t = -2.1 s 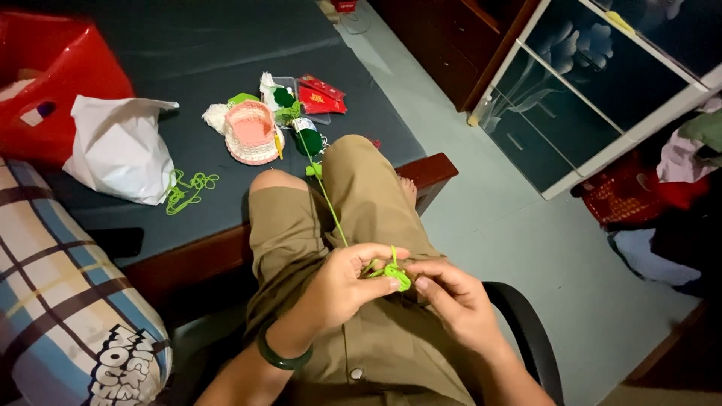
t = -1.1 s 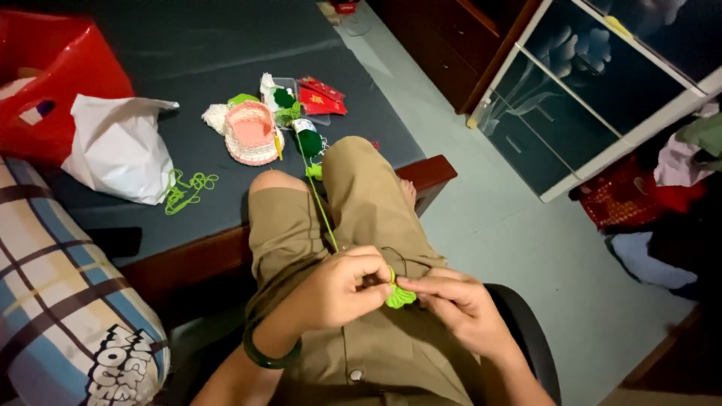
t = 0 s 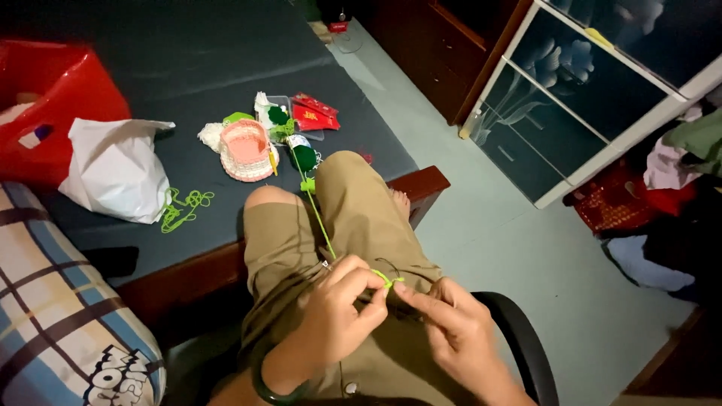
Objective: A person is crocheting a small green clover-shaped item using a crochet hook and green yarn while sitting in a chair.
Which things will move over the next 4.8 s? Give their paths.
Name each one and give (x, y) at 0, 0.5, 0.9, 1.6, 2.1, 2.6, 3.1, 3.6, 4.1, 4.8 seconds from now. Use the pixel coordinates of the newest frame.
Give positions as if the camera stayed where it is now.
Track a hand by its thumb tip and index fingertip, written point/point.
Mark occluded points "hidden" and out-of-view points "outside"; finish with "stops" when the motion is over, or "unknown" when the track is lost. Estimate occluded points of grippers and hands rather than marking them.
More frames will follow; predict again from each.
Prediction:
thin gold crochet hook: hidden hidden (410, 301) (402, 294) (402, 294) (402, 291) (402, 287) (402, 283) (403, 293) (405, 291)
left hand: (378, 289)/(378, 292) (389, 296)/(388, 297) (390, 310)/(396, 288) (386, 293)/(392, 273) (390, 292)/(389, 259) (382, 285)/(389, 259) (372, 281)/(392, 261) (375, 285)/(391, 253) (385, 287)/(400, 261) (377, 291)/(385, 249)
right hand: (436, 308)/(400, 288) (420, 310)/(407, 293) (424, 313)/(402, 300) (408, 306)/(403, 291) (416, 301)/(403, 286) (418, 297)/(399, 280) (429, 304)/(397, 279) (422, 299)/(405, 277) (410, 300)/(403, 297) (419, 297)/(413, 293)

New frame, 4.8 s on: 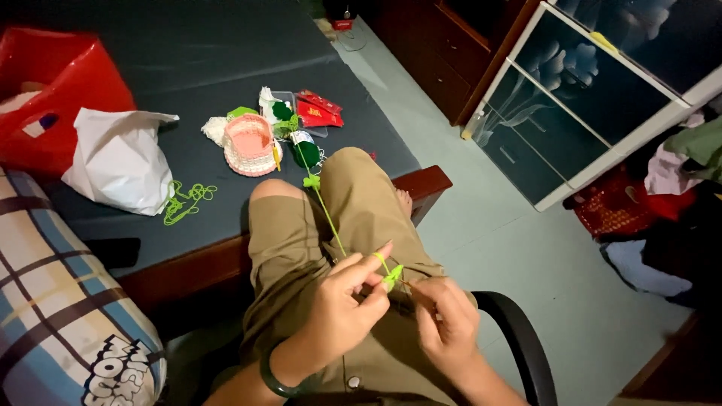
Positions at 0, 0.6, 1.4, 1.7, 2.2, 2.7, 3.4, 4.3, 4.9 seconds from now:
left hand: (380, 286)/(390, 244) (372, 286)/(392, 243) (384, 275)/(398, 277) (382, 274)/(391, 287) (383, 275)/(393, 280) (388, 278)/(398, 278) (396, 285)/(396, 282) (394, 285)/(393, 288) (395, 284)/(400, 279)

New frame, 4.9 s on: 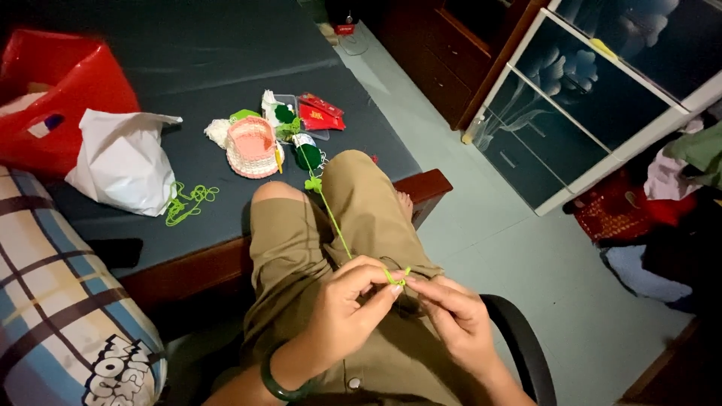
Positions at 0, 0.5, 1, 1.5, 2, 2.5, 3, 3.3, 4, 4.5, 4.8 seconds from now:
small lime green crocheted clover piece: (399, 280) (402, 275) (400, 292) (389, 284) (392, 295) (390, 298) (385, 300) (380, 299) (378, 293) (381, 290) (387, 290)
thin gold crochet hook: hidden hidden (414, 287) (410, 288) (410, 291) (408, 291) (407, 294) (407, 296) (404, 297) (406, 294) (410, 298)
left hand: (397, 286)/(402, 281) (394, 283)/(396, 288) (393, 291)/(399, 278) (395, 288)/(403, 273) (394, 297)/(401, 256) (395, 301)/(398, 280) (389, 303)/(402, 262) (380, 299)/(406, 272) (374, 291)/(407, 278) (376, 289)/(408, 276) (382, 291)/(414, 279)
right hand: (422, 299)/(406, 283) (428, 299)/(407, 280) (424, 295)/(417, 285) (419, 296)/(405, 282) (419, 294)/(413, 293) (428, 297)/(414, 294) (432, 299)/(416, 295) (431, 301)/(415, 296) (434, 302)/(413, 295) (431, 298)/(416, 293) (423, 298)/(413, 305)

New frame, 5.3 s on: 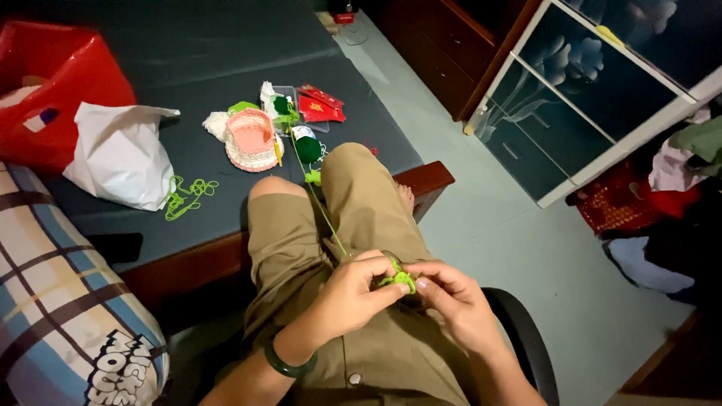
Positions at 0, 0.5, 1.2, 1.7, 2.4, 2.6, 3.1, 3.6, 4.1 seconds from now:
small lime green crocheted clover piece: (400, 282) (414, 290) (416, 295) (400, 271) (407, 276) (406, 278) (398, 288) (387, 303) (411, 291)
thin gold crochet hook: (416, 280) (429, 271) (431, 287) (416, 277) (417, 272) (418, 272) (418, 280) (414, 293) (420, 283)
left hand: (403, 285)/(380, 291) (416, 294)/(398, 298) (395, 293)/(413, 263) (393, 273)/(408, 253) (403, 279)/(402, 279) (399, 280)/(396, 243) (391, 283)/(397, 245) (385, 291)/(406, 272) (400, 292)/(389, 298)
right hand: (420, 281)/(405, 274) (432, 273)/(424, 269) (426, 290)/(436, 300) (424, 282)/(419, 282) (425, 282)/(427, 279) (429, 281)/(425, 276) (437, 283)/(427, 281) (429, 294)/(425, 298) (425, 288)/(416, 281)

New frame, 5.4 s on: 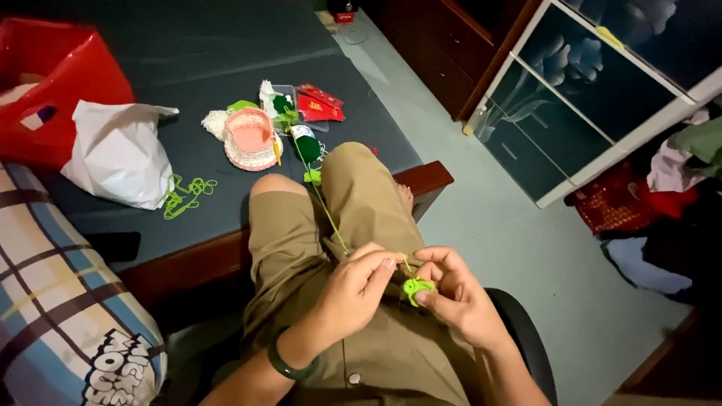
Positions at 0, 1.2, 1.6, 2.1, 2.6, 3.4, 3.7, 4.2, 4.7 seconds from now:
small lime green crocheted clover piece: (417, 291) (406, 273) (402, 282) (397, 291) (395, 294) (409, 277) (399, 288) (387, 298) (383, 303)
thin gold crochet hook: (416, 266) (416, 271) (417, 274) (416, 279) (415, 283) (416, 275) (411, 269) (408, 277) (405, 282)
left hand: (389, 262)/(402, 260) (400, 275)/(398, 241) (394, 278)/(396, 246) (393, 281)/(400, 252) (394, 282)/(405, 260) (397, 278)/(407, 262) (393, 278)/(403, 257) (381, 281)/(403, 265) (379, 288)/(407, 272)
right hand: (417, 294)/(415, 259) (421, 278)/(427, 271) (426, 280)/(423, 277) (441, 287)/(426, 279) (425, 291)/(417, 279) (423, 285)/(413, 271) (431, 281)/(419, 272) (440, 286)/(419, 276) (441, 292)/(418, 281)

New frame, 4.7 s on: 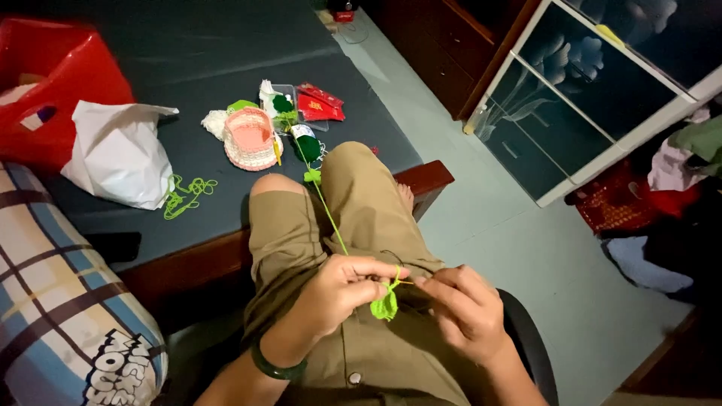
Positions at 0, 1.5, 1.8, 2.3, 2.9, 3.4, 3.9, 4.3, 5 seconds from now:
small lime green crocheted clover piece: (385, 303) (399, 302) (399, 302) (405, 279) (406, 296) (405, 276) (403, 272) (392, 289) (388, 297)
left hand: (382, 288)/(410, 272) (400, 289)/(408, 292) (397, 289)/(408, 294) (389, 278)/(406, 273) (399, 287)/(410, 277) (383, 259)/(392, 253) (394, 271)/(411, 248) (393, 275)/(403, 253) (393, 278)/(405, 260)
right hand: (443, 292)/(420, 281) (427, 288)/(412, 276) (428, 290)/(413, 278) (429, 283)/(416, 271) (427, 283)/(412, 273) (430, 280)/(416, 271) (418, 277)/(407, 270) (416, 285)/(413, 272) (431, 284)/(419, 275)

